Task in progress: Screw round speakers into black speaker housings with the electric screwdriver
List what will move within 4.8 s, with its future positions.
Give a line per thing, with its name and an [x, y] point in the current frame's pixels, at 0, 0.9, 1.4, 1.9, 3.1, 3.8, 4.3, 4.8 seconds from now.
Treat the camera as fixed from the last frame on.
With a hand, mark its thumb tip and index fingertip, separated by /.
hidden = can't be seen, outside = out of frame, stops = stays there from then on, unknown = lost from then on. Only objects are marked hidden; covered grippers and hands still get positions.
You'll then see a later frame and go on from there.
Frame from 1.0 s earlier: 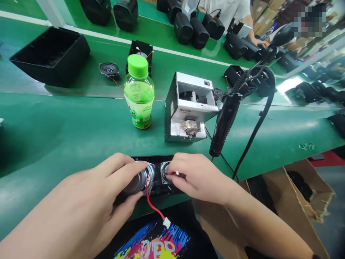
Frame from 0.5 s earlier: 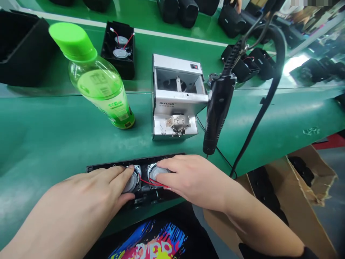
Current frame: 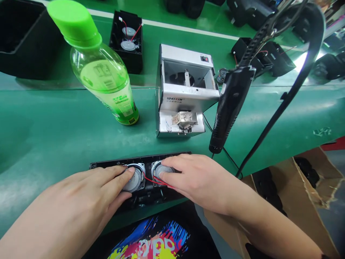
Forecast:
long black speaker housing: [141, 183] [141, 183] [141, 183] [140, 178] [140, 175] [137, 179] [136, 182] [139, 178]
left hand: [119, 191]/[130, 174] [120, 187]/[130, 174] [119, 186]/[130, 173] [147, 179]/[156, 168] [156, 176]/[164, 165] [157, 176]/[164, 169] stops
right hand: [169, 179]/[165, 179] [170, 177]/[163, 176] [170, 176]/[163, 176] [216, 117]/[222, 99] unknown

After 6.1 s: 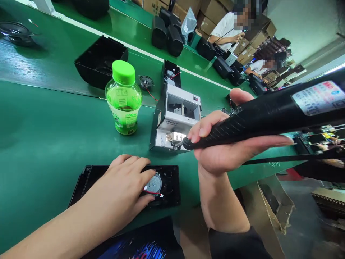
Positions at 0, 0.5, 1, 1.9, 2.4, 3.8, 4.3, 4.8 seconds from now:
black electric screwdriver: [264, 117] [245, 196] [235, 214] [213, 256] [247, 231] [172, 156] [190, 155] [210, 154]
left hand: [145, 189]/[152, 179] [144, 189]/[153, 181] [149, 190]/[151, 183] [149, 191]/[150, 183] [147, 188]/[155, 181] [135, 217]/[148, 206] [136, 219]/[143, 217] [118, 188]/[123, 193]

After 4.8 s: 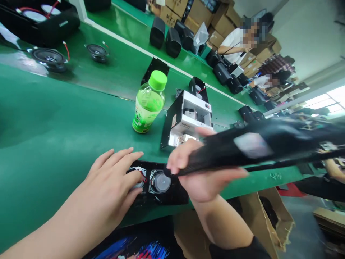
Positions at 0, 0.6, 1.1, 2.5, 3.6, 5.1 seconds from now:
black electric screwdriver: [234, 150] [277, 124] [239, 224] [231, 229] [254, 152] hidden
left hand: [134, 180]/[137, 185] [135, 178]/[136, 182] [135, 181]/[138, 182] [125, 185]/[138, 177] [125, 184]/[138, 174] [129, 185]/[139, 174]
right hand: [274, 179]/[204, 133] [332, 124]/[239, 105] [217, 213]/[226, 213] [151, 253]/[152, 202] [322, 143]/[239, 128] unknown

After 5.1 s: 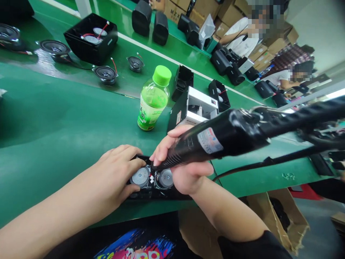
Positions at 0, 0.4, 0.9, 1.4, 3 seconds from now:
black electric screwdriver: hidden [301, 136] [282, 164] [214, 202] hidden
round speaker with red wire: [140, 176] [137, 177] [140, 176] [142, 177] [165, 173]
left hand: [135, 182]/[144, 171] [135, 181]/[141, 171] [136, 179]/[146, 171] [134, 184]/[144, 175] [119, 192]/[123, 149]

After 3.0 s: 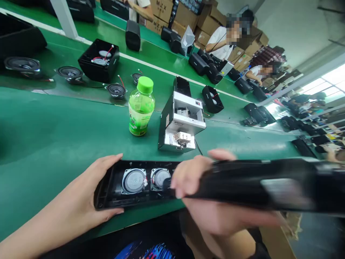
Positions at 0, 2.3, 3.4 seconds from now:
long black speaker housing: [144, 184] [168, 177] [168, 178]
left hand: [117, 198]/[117, 155] [153, 196]/[148, 151] [152, 198]/[147, 150]

